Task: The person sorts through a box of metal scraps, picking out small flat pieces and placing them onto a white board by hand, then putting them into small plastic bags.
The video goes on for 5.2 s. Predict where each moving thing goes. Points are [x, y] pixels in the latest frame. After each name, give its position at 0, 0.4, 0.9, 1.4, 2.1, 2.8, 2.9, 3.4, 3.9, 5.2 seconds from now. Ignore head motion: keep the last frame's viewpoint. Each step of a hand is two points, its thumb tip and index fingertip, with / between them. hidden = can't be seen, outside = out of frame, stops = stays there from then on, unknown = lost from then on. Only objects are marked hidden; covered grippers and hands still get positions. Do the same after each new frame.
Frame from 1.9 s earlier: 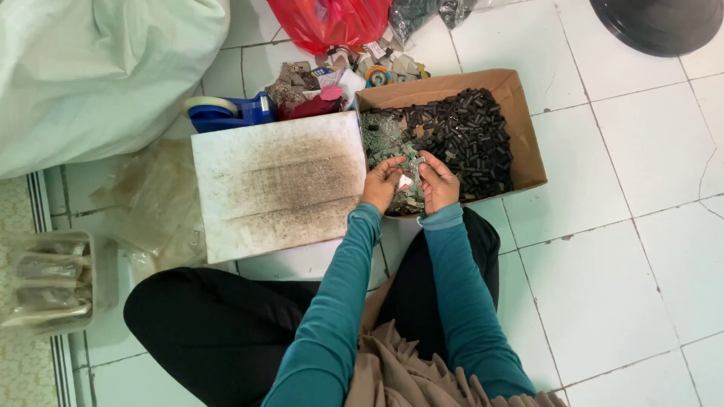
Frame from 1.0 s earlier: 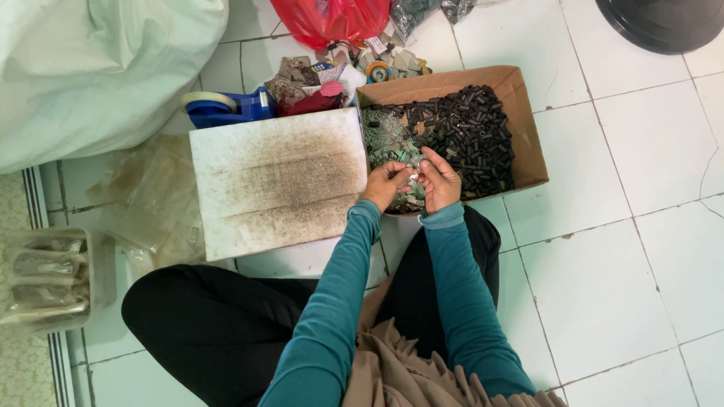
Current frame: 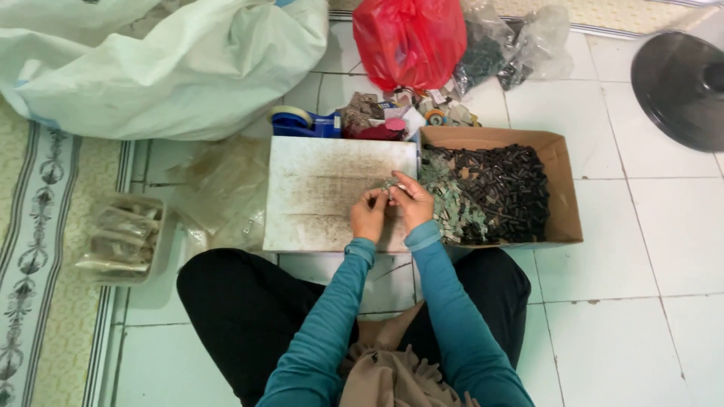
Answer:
bunch of small flat metal pieces: [388, 194] [326, 174] stops
left hand: [385, 191]/[383, 194] [326, 182]/[322, 174] [347, 180]/[352, 164] [435, 234]/[432, 205] [432, 228]/[428, 219] [435, 203]/[440, 191] [436, 200]/[440, 188] [446, 201]/[447, 190] [439, 203]/[450, 190] [441, 206]/[450, 188]
right hand: [391, 188]/[397, 172] [327, 171]/[327, 156] [398, 167]/[396, 159] [440, 219]/[440, 204] [437, 220]/[437, 206] [440, 209]/[443, 199] [445, 204]/[450, 195] [450, 205]/[453, 188] [458, 206]/[460, 187] [464, 198]/[454, 186]

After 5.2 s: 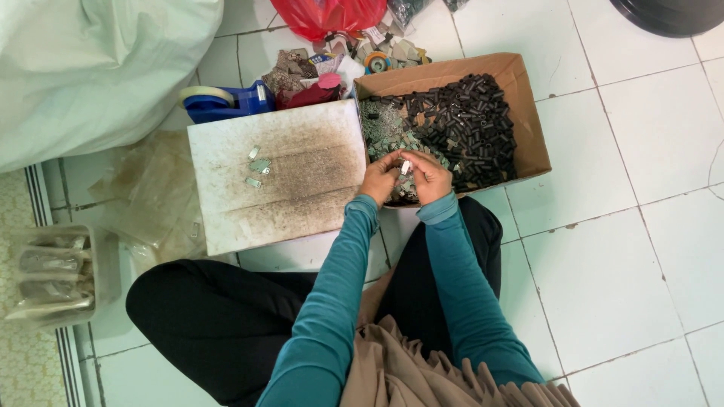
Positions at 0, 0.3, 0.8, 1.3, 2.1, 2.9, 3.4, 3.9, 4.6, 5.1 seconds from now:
bunch of small flat metal pieces: [405, 170] [402, 172] [366, 181] [273, 177] [270, 167] stops
left hand: [398, 172]/[403, 149] [401, 168]/[404, 150] [377, 167]/[377, 146] [292, 151]/[280, 132] [423, 165]/[421, 156] [400, 173]/[386, 163] [396, 161]/[395, 157] [394, 154]/[394, 153] [407, 156]/[406, 158] [405, 153]/[407, 156]
right hand: [417, 162]/[402, 152] [417, 163]/[400, 153] [394, 159]/[384, 150] [313, 148]/[296, 140] [424, 166]/[422, 150] [400, 176]/[397, 165] [406, 164]/[401, 152] [411, 158]/[404, 147] [417, 152]/[417, 136] [418, 150]/[416, 136]

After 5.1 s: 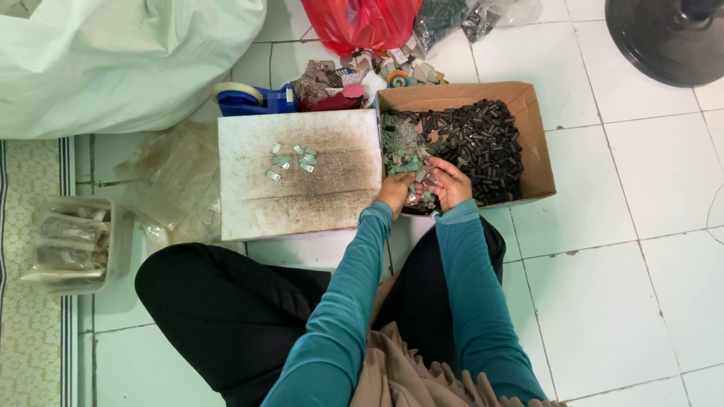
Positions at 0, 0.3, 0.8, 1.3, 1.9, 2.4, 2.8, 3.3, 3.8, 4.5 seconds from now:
bunch of small flat metal pieces: [421, 184] [419, 186] [422, 184] [421, 179] [408, 193] [295, 214] [291, 194] stops
left hand: [420, 173]/[421, 176] [417, 167]/[423, 180] [412, 159]/[411, 169] [416, 153]/[415, 164] [398, 168]/[408, 166] [280, 192]/[286, 187] [384, 181]/[394, 169] [424, 205]/[412, 200] [419, 199]/[410, 197] [415, 177]/[419, 170]
right hand: [433, 170]/[432, 157] [426, 175]/[430, 160] [436, 169]/[436, 159] [439, 162]/[430, 161] [425, 187]/[419, 163] [327, 201]/[307, 185] [446, 183]/[437, 169] [432, 201]/[432, 197] [420, 208]/[418, 196] [428, 181]/[431, 173]

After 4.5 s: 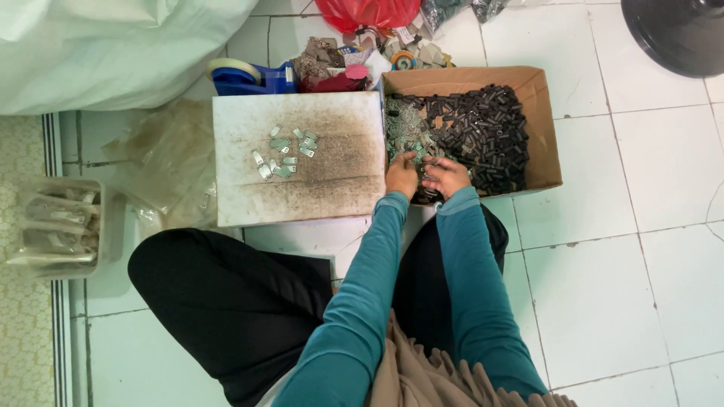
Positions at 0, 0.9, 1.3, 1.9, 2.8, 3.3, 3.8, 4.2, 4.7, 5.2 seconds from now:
bunch of small flat metal pieces: [274, 167] [274, 167] [274, 167] [274, 167] [274, 167] [291, 214] hidden hidden hidden hidden
bunch of small flat metal pieces: [422, 175] [424, 172] [425, 168] [428, 166] [342, 181] [335, 190] hidden hidden hidden hidden
small clear plastic bag: hidden hidden hidden hidden hidden hidden hidden hidden [251, 200] [235, 206]
left hand: [410, 163]/[415, 156] [415, 163]/[421, 157] [417, 163]/[424, 157] [419, 165]/[423, 157] [335, 196]/[321, 176] [295, 192]/[275, 175] [327, 186]/[310, 158] [254, 203]/[255, 184] [252, 210]/[249, 218] [231, 219]/[239, 224]
right hand: [424, 167]/[427, 159] [430, 168]/[431, 149] [433, 166]/[435, 146] [434, 165]/[438, 147] [348, 183]/[344, 166] [351, 188]/[346, 173] [340, 159]/[319, 143] [315, 168]/[302, 167] [278, 217]/[276, 212] [262, 243]/[247, 217]

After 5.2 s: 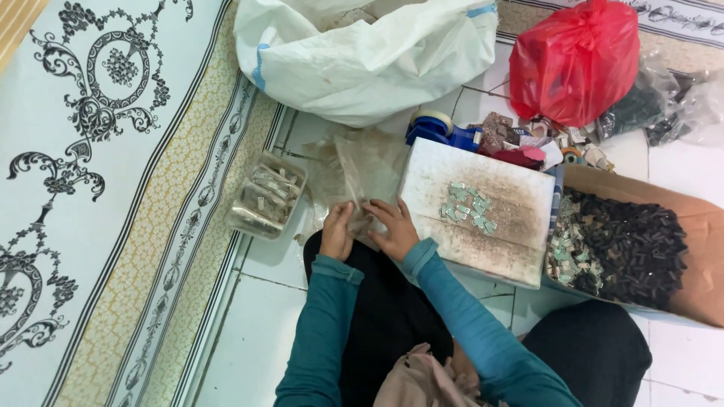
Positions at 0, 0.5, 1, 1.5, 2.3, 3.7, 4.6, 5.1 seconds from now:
small clear plastic bag: [358, 192] [397, 236] [405, 244] [429, 263] [456, 189] [433, 174] [463, 148] [446, 183]
left hand: [350, 201]/[353, 209] [370, 218]/[377, 212] [343, 226]/[319, 220] [452, 287]/[452, 278] [448, 172]/[454, 192] [432, 148]/[437, 138] [444, 138]/[461, 107] [439, 160]/[446, 147]
right hand: [366, 230]/[364, 205] [422, 267]/[422, 241] [439, 261]/[438, 261] [439, 298]/[450, 294] [453, 210]/[460, 205] [454, 194]/[461, 192] [467, 184]/[467, 177] [454, 199]/[459, 195]

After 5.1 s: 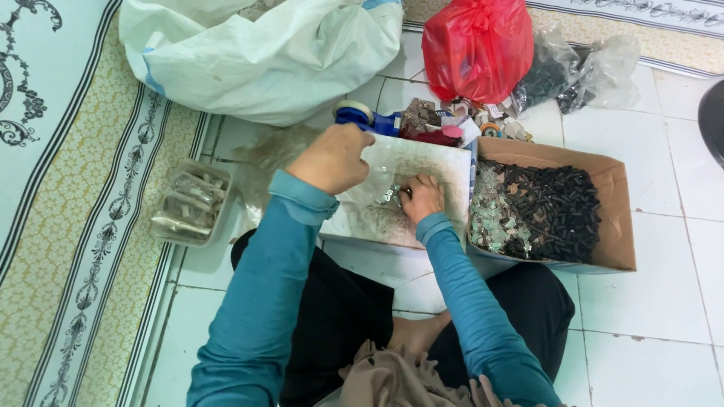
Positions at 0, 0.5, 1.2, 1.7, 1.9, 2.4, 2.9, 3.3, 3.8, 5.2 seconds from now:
small clear plastic bag: [373, 179] [378, 192] [373, 158] [379, 173] [382, 191] [396, 165] [393, 201] [400, 186] [382, 173] [387, 148]
small flat metal piece: [405, 191] [423, 160] hidden hidden hidden hidden hidden hidden hidden hidden
small flat metal piece: hidden hidden hidden hidden hidden [419, 195] [420, 165] [417, 138] hidden hidden
small flat metal piece: hidden hidden hidden hidden hidden hidden hidden hidden [417, 180] [440, 167]
left hand: [361, 158]/[369, 145] [367, 174]/[372, 170] [361, 144]/[371, 115] [359, 162]/[366, 153] [368, 171]/[371, 175] [374, 158]/[389, 136] [391, 181]/[393, 170] [398, 166]/[397, 156] [376, 150]/[384, 138] [362, 145]/[372, 131]
right hand: [401, 194]/[405, 189] [426, 158]/[426, 153] [362, 184]/[373, 166] [405, 194]/[399, 189] [414, 187]/[411, 178] [414, 194]/[418, 188] [422, 171]/[424, 162] [429, 151]/[426, 132] [411, 179]/[414, 169] [423, 159]/[421, 149]

